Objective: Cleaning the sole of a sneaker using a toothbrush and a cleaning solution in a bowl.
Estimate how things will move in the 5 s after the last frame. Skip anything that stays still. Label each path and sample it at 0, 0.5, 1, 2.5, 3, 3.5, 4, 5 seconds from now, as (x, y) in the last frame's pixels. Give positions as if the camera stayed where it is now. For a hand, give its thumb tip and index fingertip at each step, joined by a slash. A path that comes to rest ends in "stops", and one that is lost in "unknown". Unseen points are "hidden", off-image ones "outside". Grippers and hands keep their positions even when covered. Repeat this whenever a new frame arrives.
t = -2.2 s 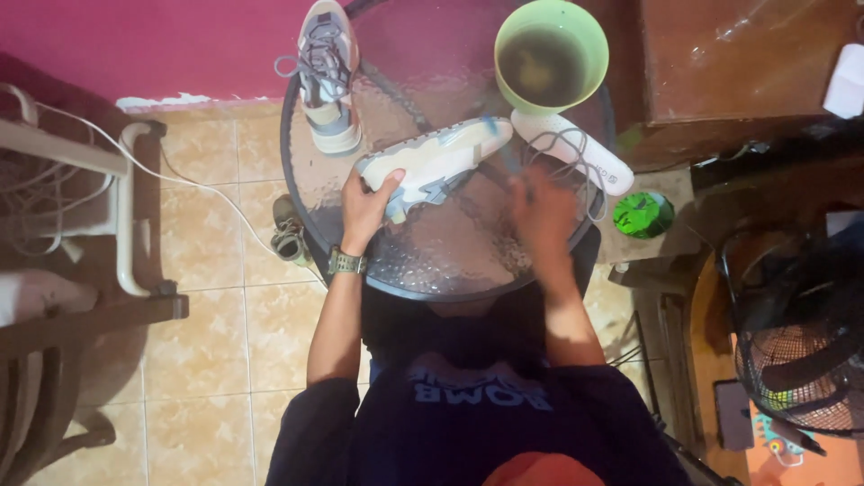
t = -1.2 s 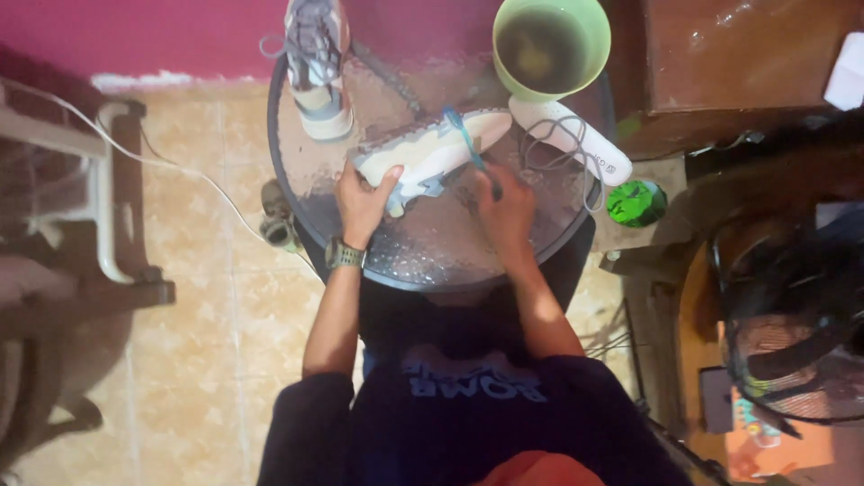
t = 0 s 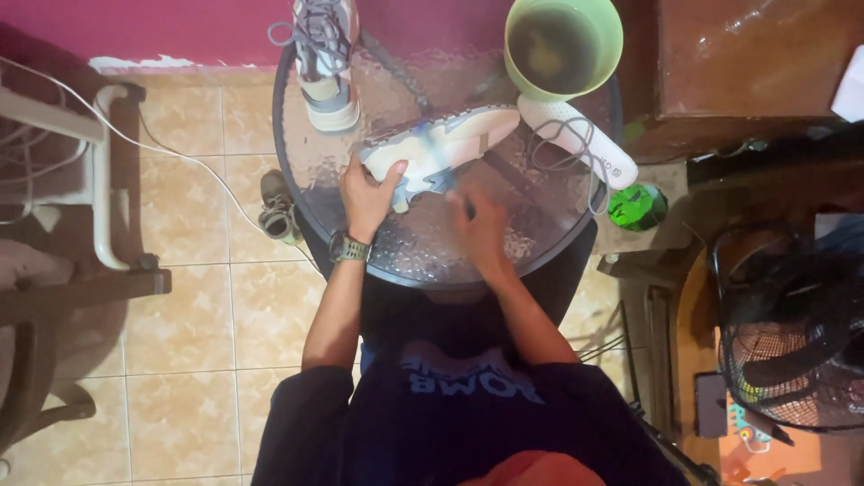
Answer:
blue toothbrush: (447, 167) (431, 191) (429, 187) (449, 172) (445, 174) (449, 168) (435, 180) (477, 169)
left hand: (406, 165)/(374, 155) (407, 165)/(378, 156) (404, 164)/(374, 153) (403, 163)/(371, 155) (415, 176)/(375, 153) (414, 176)/(373, 150) (416, 173)/(376, 148) (411, 139)/(382, 145)
right hand: (450, 197)/(455, 191) (435, 217)/(440, 203) (435, 214)/(440, 200) (462, 195)/(469, 190) (456, 195)/(460, 187) (456, 194)/(462, 184) (444, 205)/(450, 193) (478, 192)/(486, 184)

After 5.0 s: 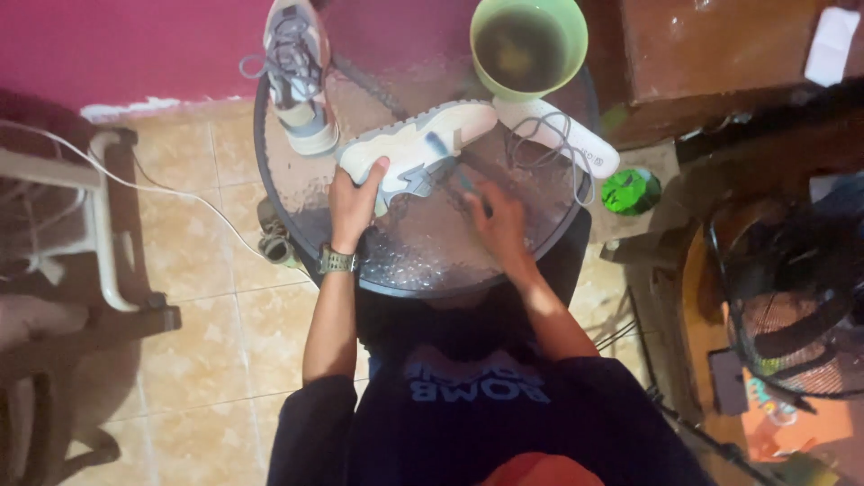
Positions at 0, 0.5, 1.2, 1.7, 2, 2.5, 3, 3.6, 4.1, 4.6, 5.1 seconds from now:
unlaced white and grey sneaker: (413, 149) (415, 144) (418, 141) (416, 158) (414, 168) (410, 148) (410, 152) (405, 152) (405, 158) (405, 152) (401, 152)
blue toothbrush: (460, 174) (507, 141) (493, 151) (489, 163) (477, 160) (471, 156) (487, 130) (478, 154) (495, 174) (487, 174) (465, 191)
left hand: (389, 152)/(364, 162) (390, 150)/(363, 153) (388, 142)/(372, 147) (377, 171)/(379, 195) (359, 146)/(383, 195) (324, 166)/(313, 132) (404, 191)/(343, 150) (405, 188)/(339, 151) (398, 188)/(340, 149) (387, 170)/(339, 136) (379, 158)/(336, 127)
right hand: (465, 196)/(471, 188) (510, 168)/(509, 162) (497, 176)/(488, 178) (474, 202)/(487, 175) (477, 195)/(483, 170) (478, 188)/(476, 164) (498, 164)/(493, 148) (488, 178)/(489, 187) (502, 200)/(506, 180) (496, 210)/(494, 197) (480, 225)/(481, 223)

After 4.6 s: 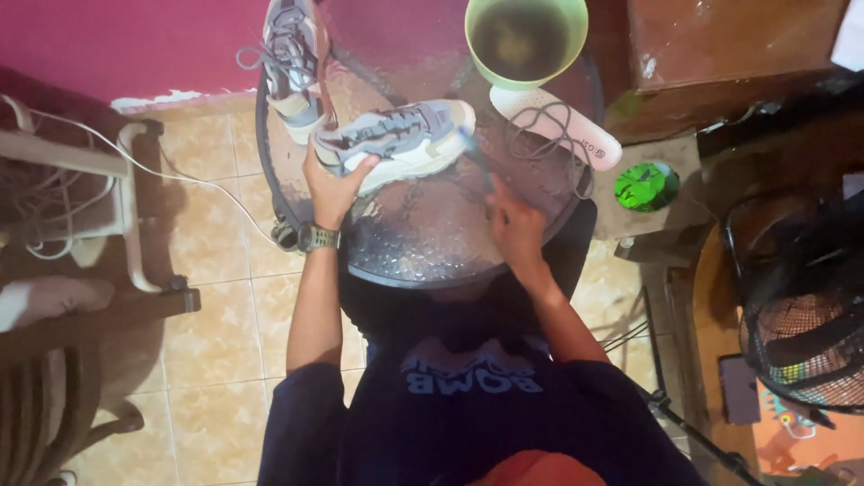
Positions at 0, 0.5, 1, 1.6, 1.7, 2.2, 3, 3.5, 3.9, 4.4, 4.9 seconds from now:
blue toothbrush: (482, 165) (460, 182) (449, 184) (417, 188) (411, 201) (418, 191) (413, 209) (415, 215) (417, 192) (421, 204) (413, 208)
left hand: (378, 159)/(332, 124) (373, 147)/(330, 115) (347, 133)/(330, 125) (332, 134)/(337, 139) (334, 129)/(343, 132) (328, 132)/(346, 137) (328, 127)/(340, 130) (332, 129)/(343, 133) stops
right hand: (491, 201)/(488, 188) (474, 216)/(476, 214) (462, 212)/(462, 199) (429, 210)/(429, 197) (426, 217)/(424, 205) (435, 213)/(435, 210) (435, 232)/(434, 224) (430, 237)/(428, 232) (436, 221)/(432, 206) (436, 231)/(437, 224) (432, 238)/(428, 228)

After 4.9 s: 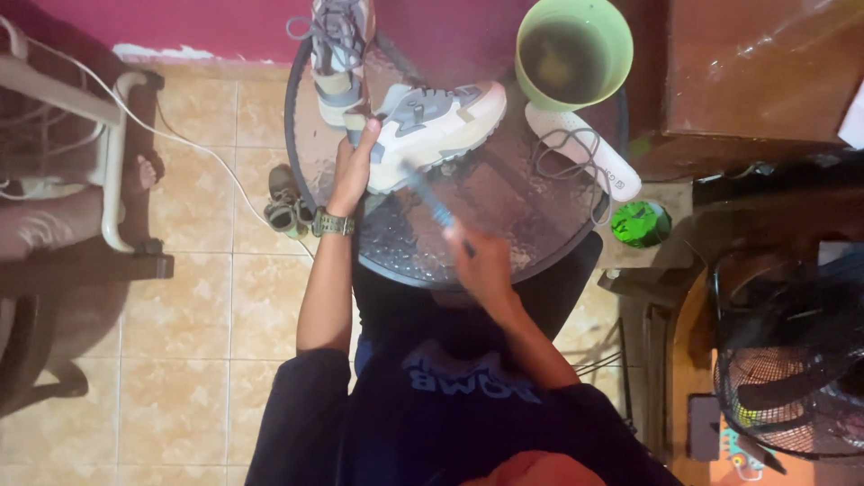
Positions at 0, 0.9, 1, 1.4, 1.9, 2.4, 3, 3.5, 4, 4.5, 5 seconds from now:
blue toothbrush: (436, 207) (443, 192) (415, 218) (447, 185) (431, 191) (424, 188) (463, 171) (490, 145) (478, 174) (486, 171) (475, 176)
left hand: (379, 115)/(383, 119) (374, 114)/(376, 120) (371, 114)/(377, 122) (372, 128)/(378, 127) (370, 133)/(377, 132) (374, 132)/(382, 131) (366, 135)/(379, 137) (368, 132)/(383, 142) (375, 147)/(377, 150) (361, 132)/(369, 145) (354, 118)/(355, 118)
right hand: (450, 239)/(447, 228) (453, 228)/(451, 228) (437, 246)/(434, 239) (453, 219)/(455, 212) (442, 223)/(441, 214) (440, 218)/(437, 201) (477, 198)/(475, 189) (496, 182)/(494, 180) (488, 202)/(487, 205) (497, 204)/(499, 201) (477, 206)/(485, 198)

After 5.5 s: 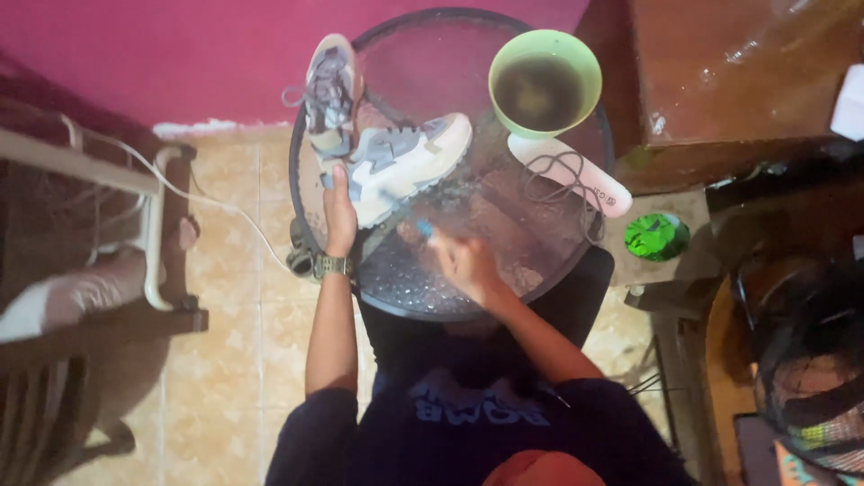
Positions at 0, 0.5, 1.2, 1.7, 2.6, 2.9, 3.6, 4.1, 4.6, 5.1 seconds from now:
unlaced white and grey sneaker: (402, 162) (408, 168) (410, 168) (409, 172) (409, 170) (410, 172) (405, 165) (408, 173) (417, 186) (433, 203)
blue toothbrush: (420, 224) (428, 219) (401, 220) (471, 175) (436, 216) (466, 183) (442, 191) (491, 156) (469, 159) (449, 192)
left hand: (340, 167)/(350, 177) (348, 178)/(358, 181) (351, 182)/(363, 181) (351, 185)/(363, 184) (349, 182)/(360, 177) (349, 182)/(366, 185) (345, 173)/(354, 181) (350, 191)/(364, 197) (386, 214)/(368, 194) (409, 254)/(395, 214)
right hand: (438, 246)/(435, 235) (440, 243)/(441, 230) (420, 243)/(417, 228) (479, 200)/(481, 193) (453, 243)/(453, 233) (480, 211)/(478, 207) (455, 219)/(457, 210) (497, 182)/(502, 177) (482, 186)/(491, 192) (468, 217)/(478, 218)

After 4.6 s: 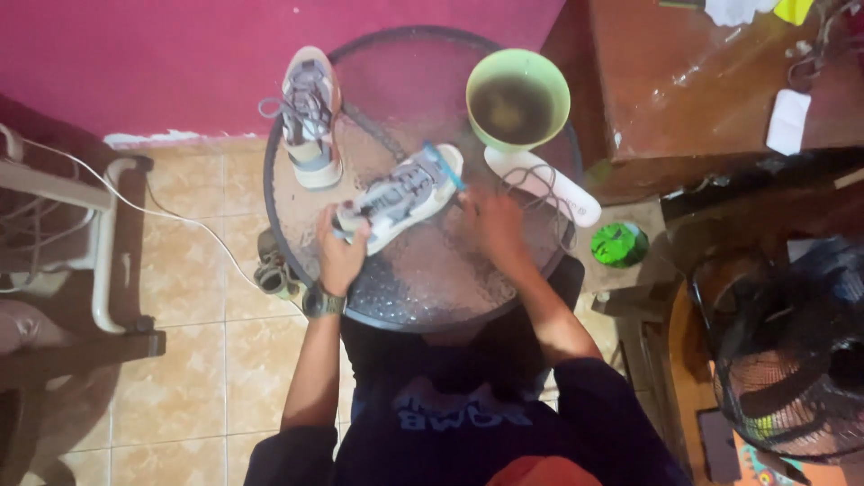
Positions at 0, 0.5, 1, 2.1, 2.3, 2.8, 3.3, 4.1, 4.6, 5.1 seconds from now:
unlaced white and grey sneaker: (400, 198) (416, 214) (427, 229) (435, 240) (434, 237) (430, 225) (430, 226) (430, 227) (430, 227) (409, 199)
blue toothbrush: (450, 171) (433, 204) (460, 248) (477, 252) (462, 282) (471, 256) (483, 228) (466, 254) (475, 216) (475, 202)
left hand: (369, 226)/(350, 206) (392, 266)/(378, 226) (389, 269)/(405, 251) (384, 268)/(390, 242) (386, 267)/(392, 242) (373, 269)/(385, 232) (372, 261)/(387, 231) (382, 261)/(385, 230) (392, 266)/(384, 227) (395, 253)/(366, 216)
right hand: (463, 198)/(471, 204) (453, 228)/(462, 229) (477, 272)/(481, 264) (498, 283)/(503, 266) (489, 299)/(495, 291) (495, 285)/(492, 266) (499, 259)/(514, 264) (482, 276)/(482, 269) (493, 247)/(495, 242) (484, 230)/(482, 220)

